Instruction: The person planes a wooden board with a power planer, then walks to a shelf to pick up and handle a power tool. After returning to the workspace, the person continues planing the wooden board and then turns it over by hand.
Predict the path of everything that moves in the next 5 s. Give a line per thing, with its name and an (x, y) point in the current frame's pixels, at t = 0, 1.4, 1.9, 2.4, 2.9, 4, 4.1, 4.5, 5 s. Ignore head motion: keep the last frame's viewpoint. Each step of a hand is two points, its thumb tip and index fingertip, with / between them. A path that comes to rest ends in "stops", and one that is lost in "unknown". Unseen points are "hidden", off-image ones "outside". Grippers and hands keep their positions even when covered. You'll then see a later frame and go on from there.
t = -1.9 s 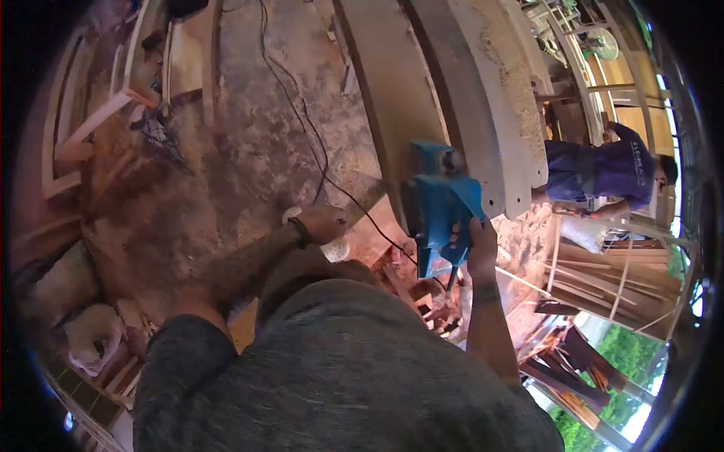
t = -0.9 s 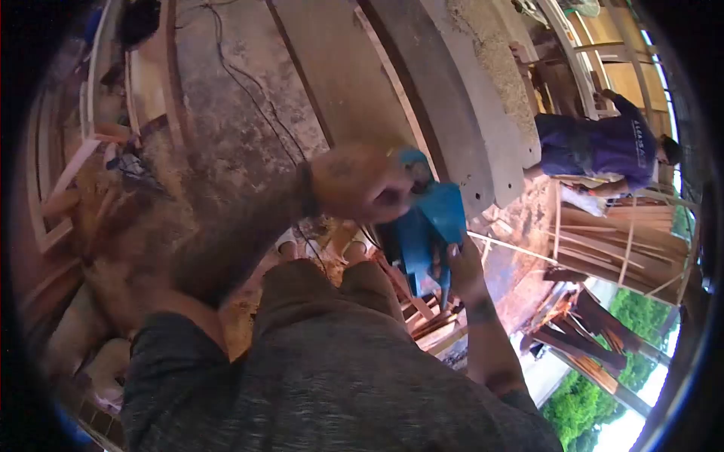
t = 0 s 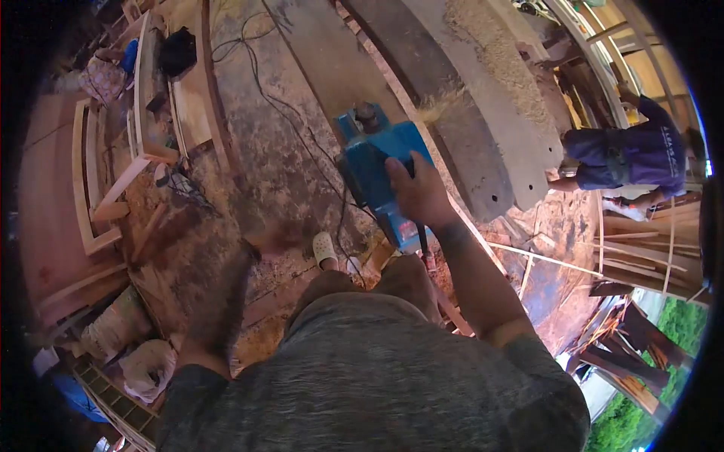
blue electric power planer: (382, 167) (432, 254) (365, 153) (402, 220) (437, 276) (442, 266) stops
left hand: (301, 244)/(298, 233) (301, 203)/(310, 191) (304, 252)/(306, 250) (348, 182)/(347, 167) (427, 247)/(433, 230) (433, 229)/(443, 212) (435, 226)/(447, 211) (447, 218)/(458, 204) (445, 213)/(452, 187)
right hand: (391, 165)/(401, 173) (440, 287)/(452, 268) (362, 140)/(380, 145) (410, 232)/(418, 223) (440, 304)/(455, 282) (454, 279)/(454, 279) (462, 272)/(454, 282) (476, 262)/(454, 278) (456, 276)/(450, 264)

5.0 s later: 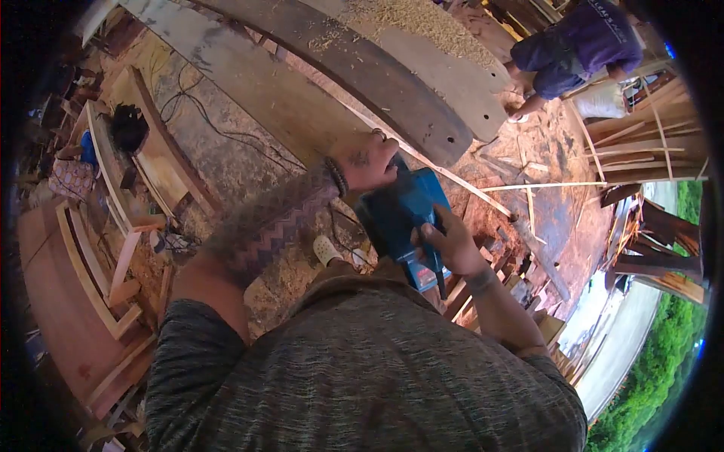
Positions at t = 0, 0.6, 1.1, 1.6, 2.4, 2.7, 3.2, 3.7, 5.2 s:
blue electric power planer: (405, 217) (409, 214) (428, 211) (346, 136) (427, 194) (440, 203) (367, 129) (311, 94) (353, 159)
left hand: (393, 169)/(391, 143) (395, 181)/(390, 158) (309, 191)/(302, 192) (321, 256)/(315, 255) (411, 166)/(402, 148) (426, 175)/(411, 164) (296, 200)/(286, 203) (335, 242)/(326, 247) (317, 271)/(316, 267)
right hand: (422, 224)/(416, 215) (427, 219)/(424, 222) (458, 230)/(453, 211) (347, 124)/(360, 137) (450, 207)/(448, 199) (460, 223)/(455, 212) (374, 127)/(379, 131) (303, 67)/(310, 82) (373, 158)/(372, 152)

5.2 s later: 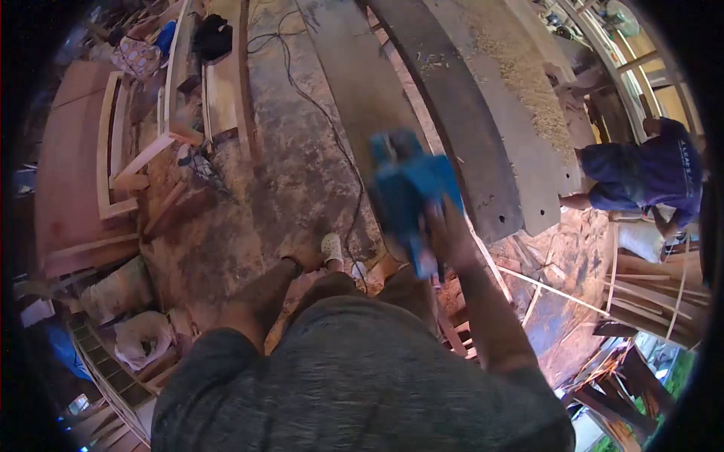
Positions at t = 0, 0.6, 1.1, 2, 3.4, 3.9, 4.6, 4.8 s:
blue electric power planer: (412, 195) (408, 199) (352, 91) (390, 202) (422, 167) (338, 23) (439, 194) (444, 197)
left hand: (318, 268)/(318, 263) (324, 247)/(326, 237) (302, 268)/(305, 262) (315, 249)/(310, 253) (353, 174)/(359, 178) (292, 234)/(303, 241) (344, 125)/(361, 123) (346, 120)/(368, 119)
right hand: (430, 206)/(431, 197) (426, 217)/(425, 209) (348, 55)/(351, 75) (402, 223)/(404, 217) (438, 189)/(435, 185) outside/(338, 12) (456, 226)/(456, 215) (464, 228)/(457, 221)

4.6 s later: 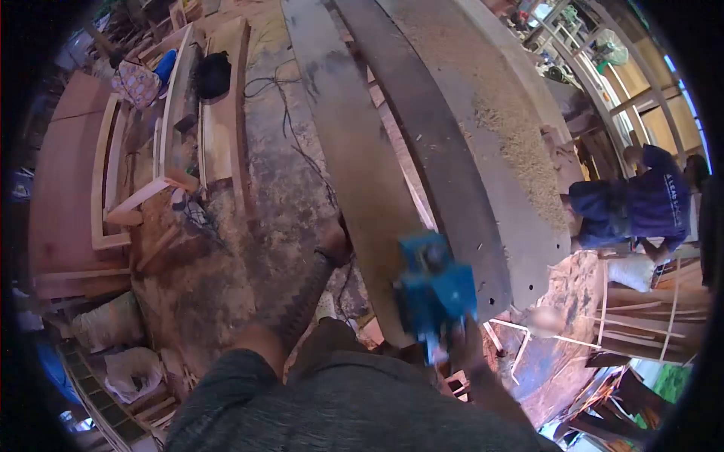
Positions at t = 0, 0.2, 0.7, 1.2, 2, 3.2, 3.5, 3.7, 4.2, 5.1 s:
blue electric power planer: (434, 294) (439, 299) (370, 120) (365, 119) (360, 151) (384, 265) (335, 158) (320, 118) (341, 157) (419, 375)
left hand: (343, 212)/(360, 209) (345, 208)/(366, 206) (355, 218)/(353, 209) (345, 213)/(356, 208) (321, 240)/(337, 244) (326, 242)/(344, 256) (302, 305)/(303, 313) (287, 311)/(293, 324) (293, 300)/(299, 298) (412, 336)/(422, 320)
right hand: (448, 326)/(449, 312) (456, 331)/(449, 319) (377, 90)/(376, 113) (373, 95)/(380, 94) (364, 138)/(373, 148) (394, 300)/(404, 282) (343, 144)/(348, 157) (320, 92)/(326, 109) (345, 142)/(349, 131) (420, 393)/(425, 379)

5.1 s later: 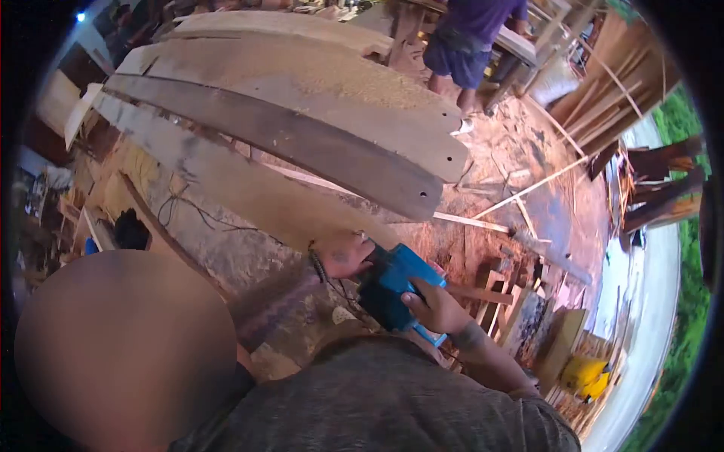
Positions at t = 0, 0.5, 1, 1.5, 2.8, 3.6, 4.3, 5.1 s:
blue electric power planer: (400, 288) (413, 293) (436, 310) (386, 287) (398, 282) (398, 285) (414, 291) (451, 282)
left hand: (372, 266)/(367, 249) (358, 247)/(354, 219) (353, 240)/(339, 204) (352, 242)/(337, 216) (362, 238)/(342, 219) (360, 241)/(342, 221) (358, 243)/(344, 220) (327, 252)/(326, 247)
right hand: (406, 298)/(407, 287) (425, 302)/(426, 291) (452, 300)/(451, 299) (379, 282)/(382, 281) (391, 279)/(398, 277) (389, 282)/(396, 280) (418, 282)/(419, 280) (480, 287)/(478, 290)

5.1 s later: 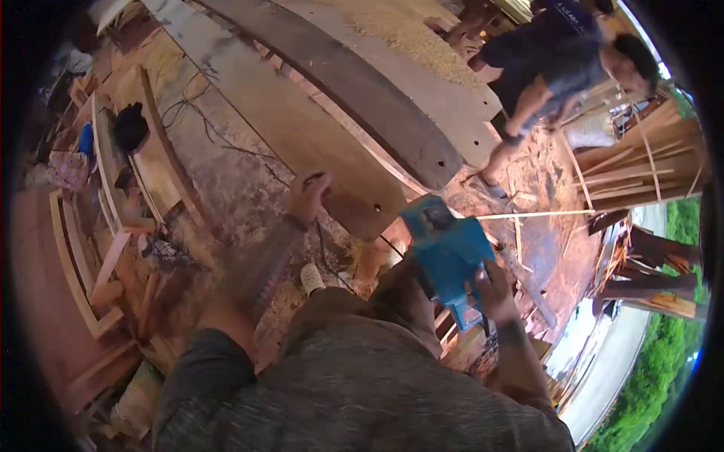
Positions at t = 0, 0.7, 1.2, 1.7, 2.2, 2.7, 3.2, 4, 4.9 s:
blue electric power planer: (448, 254) (418, 211) (368, 151) (311, 106) (422, 210) (338, 126) (264, 72) (369, 186) (305, 139)
left hand: (328, 181)/(327, 176) (320, 264)/(316, 265) (305, 279)/(304, 269) (304, 282)/(305, 277) (312, 261)/(312, 256) (303, 269)/(300, 268) (298, 298)/(296, 303) (297, 256)/(297, 254) (273, 137)/(262, 131)
right hand: (478, 269)/(472, 274) (442, 235)/(438, 223) (378, 155)/(381, 155) (306, 84)/(306, 93) (455, 232)/(447, 214) (348, 120)/(353, 121) (256, 44)/(262, 58) (395, 204)/(392, 189) (309, 136)/(314, 133)

